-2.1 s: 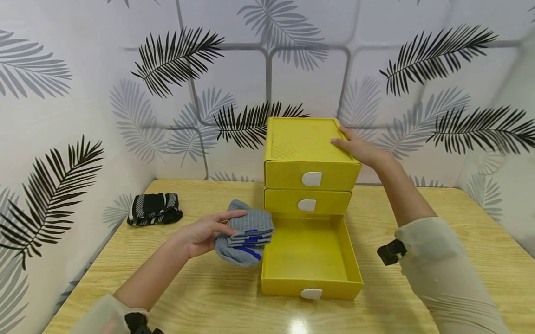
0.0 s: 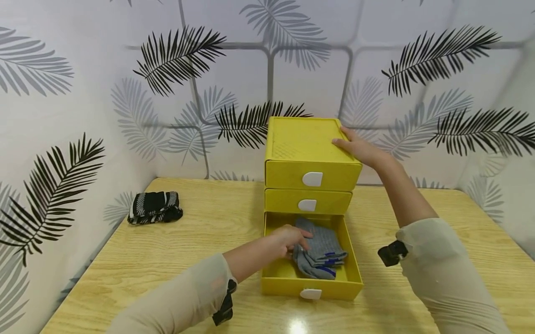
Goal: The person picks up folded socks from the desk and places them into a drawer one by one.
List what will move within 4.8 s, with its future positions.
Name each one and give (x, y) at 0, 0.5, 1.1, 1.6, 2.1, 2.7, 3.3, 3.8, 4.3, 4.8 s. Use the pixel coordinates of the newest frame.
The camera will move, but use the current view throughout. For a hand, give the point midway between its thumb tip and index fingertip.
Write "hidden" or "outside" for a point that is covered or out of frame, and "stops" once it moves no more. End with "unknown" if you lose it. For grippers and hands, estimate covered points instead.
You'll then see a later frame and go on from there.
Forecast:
black and white patterned socks: (155, 208) (155, 208) (155, 208) (155, 208) (154, 205) (178, 207) (217, 217) (216, 214) (213, 212) (213, 211)
left hand: (310, 237) (314, 239) (311, 229) (268, 207) (185, 196) (200, 211) (227, 212) (233, 211) (221, 204) (219, 204)

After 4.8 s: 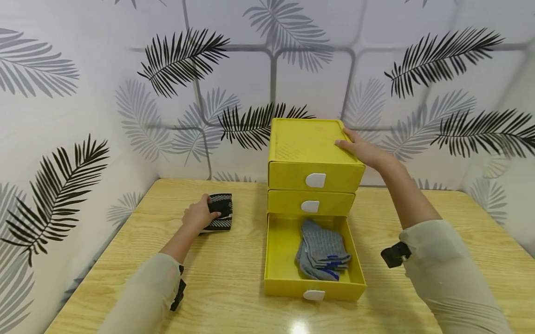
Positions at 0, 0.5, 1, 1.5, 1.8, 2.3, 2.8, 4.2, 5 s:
black and white patterned socks: (216, 212) (215, 214) (219, 214) (227, 219) (236, 225) (257, 233) (287, 242) (291, 250) (291, 250)
left hand: (221, 205) (222, 206) (223, 205) (229, 210) (238, 215) (257, 222) (283, 231) (280, 224) (319, 284)

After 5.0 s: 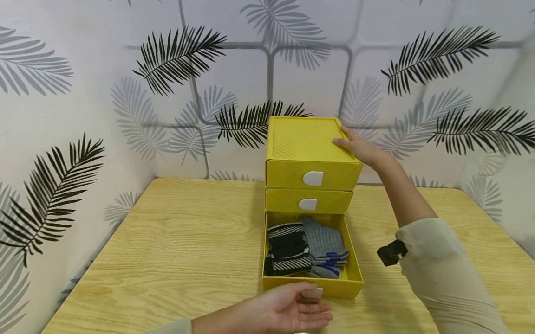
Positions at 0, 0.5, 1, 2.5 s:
grey socks with blue stripes: (324, 248) (322, 238) (322, 230) hidden
black and white patterned socks: (288, 249) (287, 239) (288, 230) hidden
yellow drawer with white tab: (312, 259) (310, 250) (309, 242) (304, 223)
left hand: (317, 282) (313, 266) (313, 248) (306, 220)

